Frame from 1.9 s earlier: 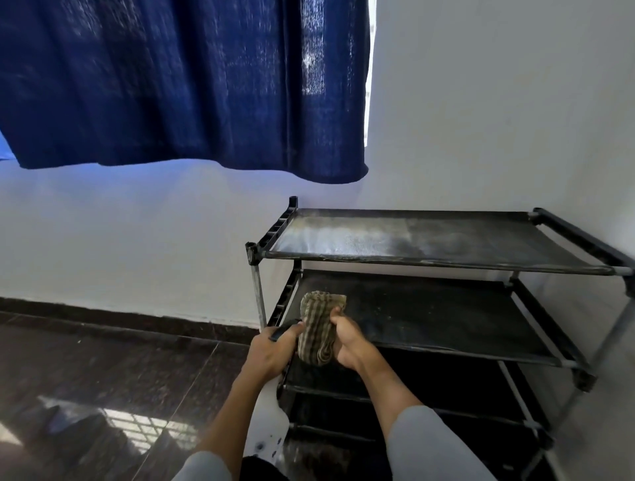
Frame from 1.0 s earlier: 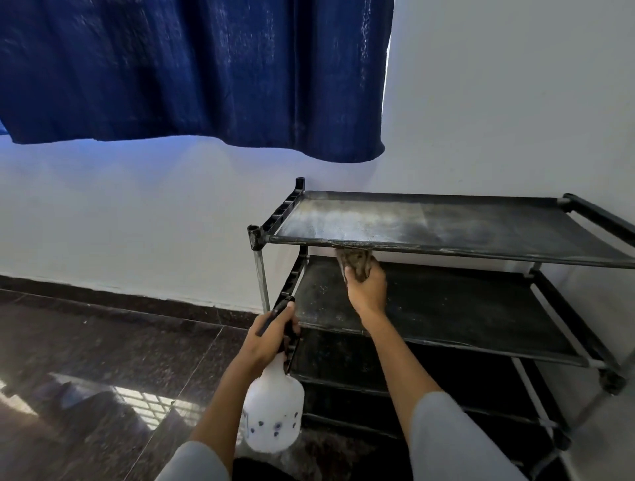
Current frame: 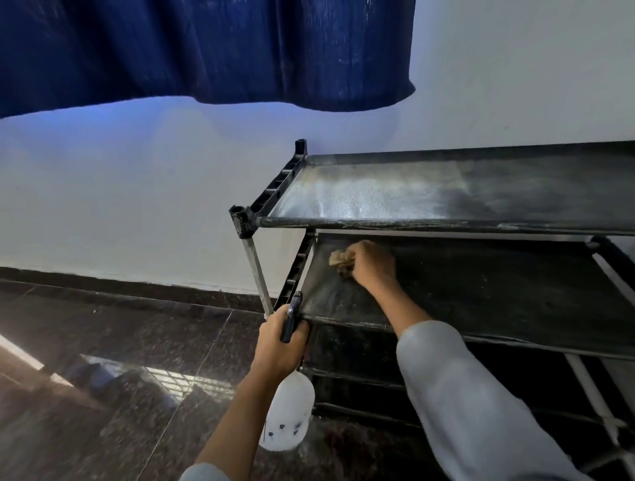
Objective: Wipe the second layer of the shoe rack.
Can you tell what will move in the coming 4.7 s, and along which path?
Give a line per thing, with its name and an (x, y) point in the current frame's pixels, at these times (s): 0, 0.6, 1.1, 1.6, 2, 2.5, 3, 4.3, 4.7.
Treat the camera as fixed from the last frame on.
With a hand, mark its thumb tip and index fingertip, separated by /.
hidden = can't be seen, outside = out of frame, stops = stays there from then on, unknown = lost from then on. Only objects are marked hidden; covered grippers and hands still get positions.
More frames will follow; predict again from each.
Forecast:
checkered cleaning cloth: (342, 261) (323, 269) (318, 306) (321, 250) (320, 308) (347, 266) (344, 272) (361, 247) (487, 253)
white spray bottle with black trigger: (288, 392) (292, 388) (299, 393) (299, 392) (300, 393) (299, 393) (304, 392) (317, 392) (324, 398)
left hand: (301, 322)/(302, 328) (303, 315)/(303, 321) (302, 317)/(302, 321) (302, 317)/(299, 323) (302, 319)/(303, 320) (300, 321)/(302, 319) (307, 321)/(307, 317) (330, 327)/(332, 307) (331, 328)/(338, 320)
right hand: (353, 263)/(344, 253) (339, 272)/(326, 265) (335, 309)/(310, 299) (337, 253)/(329, 249) (341, 307)/(317, 297) (359, 266)/(346, 262) (357, 270)/(345, 264) (365, 239)/(367, 241) (508, 249)/(504, 253)

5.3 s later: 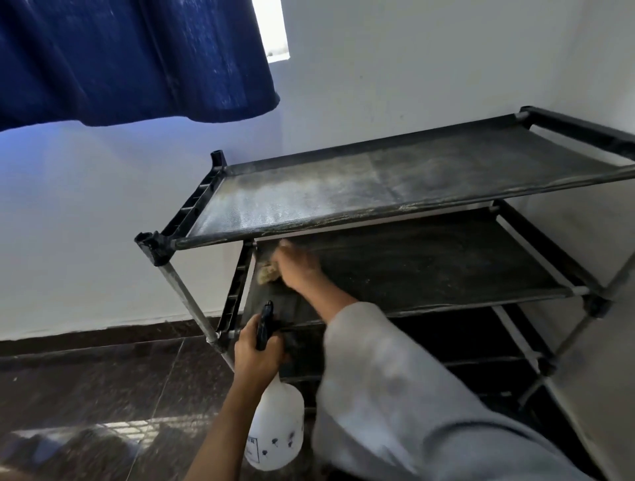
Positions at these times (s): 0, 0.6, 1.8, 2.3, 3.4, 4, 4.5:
checkered cleaning cloth: (269, 273) (309, 270) (326, 310) (446, 281) (396, 276) (513, 254) (536, 258)
white spray bottle with black trigger: (274, 408) (280, 408) (272, 408) (285, 409) (327, 402) (357, 398) (444, 374)
left hand: (273, 333)/(281, 320) (275, 333)/(282, 324) (275, 336)/(278, 324) (293, 330)/(291, 319) (332, 323)/(335, 321) (365, 319)/(365, 308) (465, 300)/(470, 296)
right hand: (281, 264)/(282, 257) (322, 274)/(322, 265) (345, 306)/(324, 299) (463, 289)/(453, 274) (410, 275)/(410, 267) (536, 257)/(529, 245) (574, 211)/(524, 233)

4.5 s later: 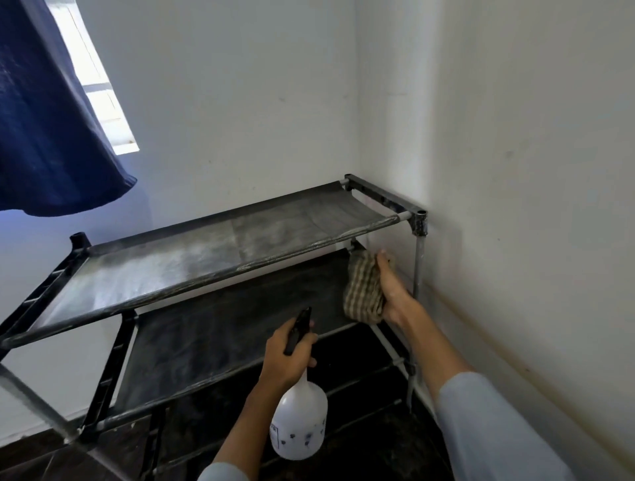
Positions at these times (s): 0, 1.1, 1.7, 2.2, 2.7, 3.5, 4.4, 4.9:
checkered cleaning cloth: (363, 288) (354, 299) (310, 290) (342, 258) (309, 285) (329, 264) (293, 302) (375, 303)
white spray bottle with black trigger: (299, 404) (309, 407) (295, 404) (296, 406) (292, 408) (290, 411) (291, 415) (289, 421)
left hand: (310, 334)/(314, 329) (327, 319)/(328, 338) (311, 341)/(310, 339) (304, 350)/(308, 342) stops
right hand: (375, 250)/(354, 270) (370, 267)/(343, 279) (322, 295)/(321, 281) (345, 260)/(354, 250) (314, 279)/(316, 281) (337, 269)/(331, 266) (302, 296)/(290, 295) (372, 288)/(368, 285)

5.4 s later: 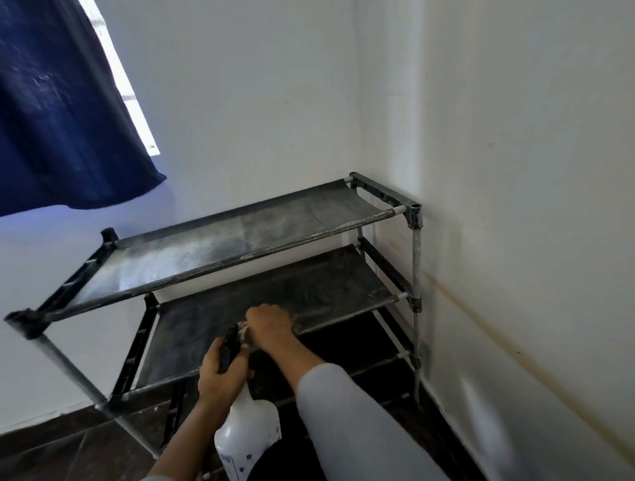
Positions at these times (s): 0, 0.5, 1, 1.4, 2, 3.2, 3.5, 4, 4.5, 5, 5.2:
checkered cleaning cloth: (248, 330) (323, 286) (247, 300) (259, 295) (297, 264) (344, 275) (263, 298) (281, 301) (254, 277) (169, 363) (254, 324)
white spray bottle with black trigger: (245, 422) (199, 439) (196, 445) (196, 441) (204, 439) (194, 448) (188, 450) (187, 451) (177, 451) stops
left hand: (248, 345)/(245, 341) (208, 367)/(206, 367) (207, 368)/(203, 363) (205, 363)/(200, 356) (204, 367)/(193, 359) (191, 377)/(178, 368) (189, 379)/(178, 377) (180, 373)/(174, 374) (161, 376)/(157, 389) (164, 385)/(155, 381) (165, 384)/(158, 387)
right hand: (250, 326)/(253, 323) (324, 283)/(327, 282) (255, 306)/(256, 302) (260, 283)/(261, 288) (300, 270)/(305, 267) (350, 285)/(353, 274) (268, 306)/(266, 304) (284, 303)/(286, 302) (254, 290)/(258, 284) (188, 364)/(182, 372) (256, 329)/(261, 328)

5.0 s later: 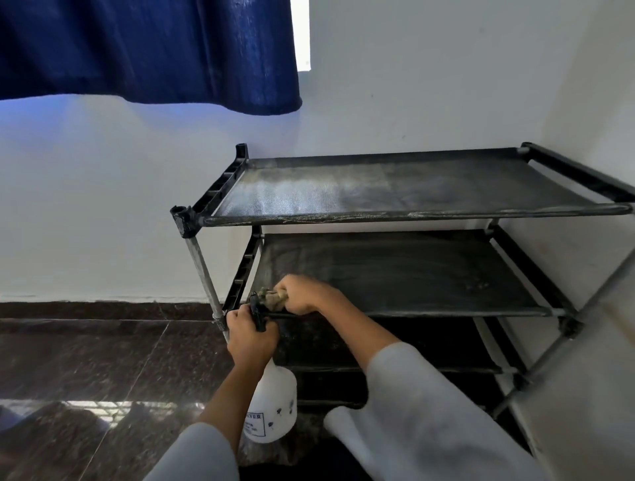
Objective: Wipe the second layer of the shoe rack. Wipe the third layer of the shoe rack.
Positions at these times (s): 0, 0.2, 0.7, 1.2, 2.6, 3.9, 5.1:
checkered cleaning cloth: (273, 299) (360, 287) (423, 279) (280, 270) (321, 365) (311, 373) (278, 361)
white spray bottle with black trigger: (269, 389) (270, 387) (269, 389) (271, 381) (264, 409) (275, 414) (259, 426)
left hand: (267, 319)/(256, 311) (268, 318)/(260, 319) (266, 318)/(265, 319) (267, 313)/(261, 307) (266, 425)/(277, 392) (290, 413)/(278, 433) (280, 378)/(272, 379)
right hand: (289, 306)/(284, 312) (363, 294)/(365, 294) (404, 273)/(408, 273) (272, 262)/(275, 266) (323, 383)/(306, 359) (323, 374)/(300, 361) (291, 355)/(268, 350)

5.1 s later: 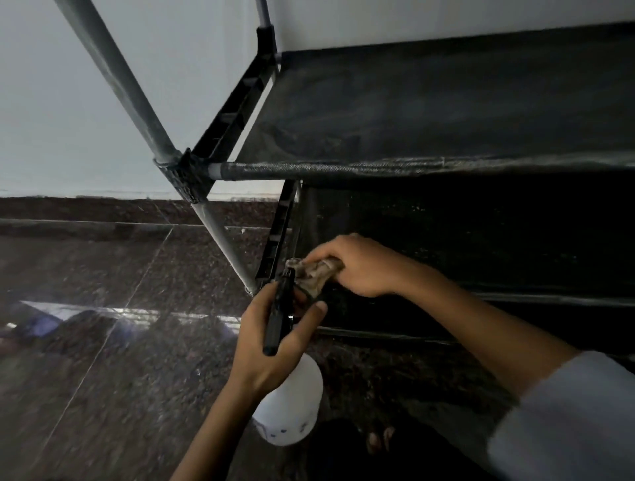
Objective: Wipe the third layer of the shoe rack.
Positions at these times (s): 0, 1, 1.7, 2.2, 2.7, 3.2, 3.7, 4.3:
checkered cleaning cloth: (316, 276) (313, 271) (490, 201) (311, 200) (487, 204) (452, 256) (337, 264) (452, 256)
white spray bottle with black trigger: (288, 379) (305, 376) (312, 378) (317, 375) (317, 384) (322, 386) (326, 373) (374, 377)
left hand: (323, 302)/(308, 303) (318, 297)/(302, 265) (314, 291)/(298, 271) (320, 296)/(319, 277) (324, 289)/(314, 274) (325, 287)/(327, 283) (330, 275)/(332, 280) (368, 271)/(388, 292)
right hand: (338, 268)/(299, 259) (329, 268)/(297, 259) (488, 200)/(492, 212) (315, 205)/(301, 198) (494, 210)/(490, 210) (464, 262)/(440, 250) (349, 265)/(326, 248) (457, 260)/(441, 243)

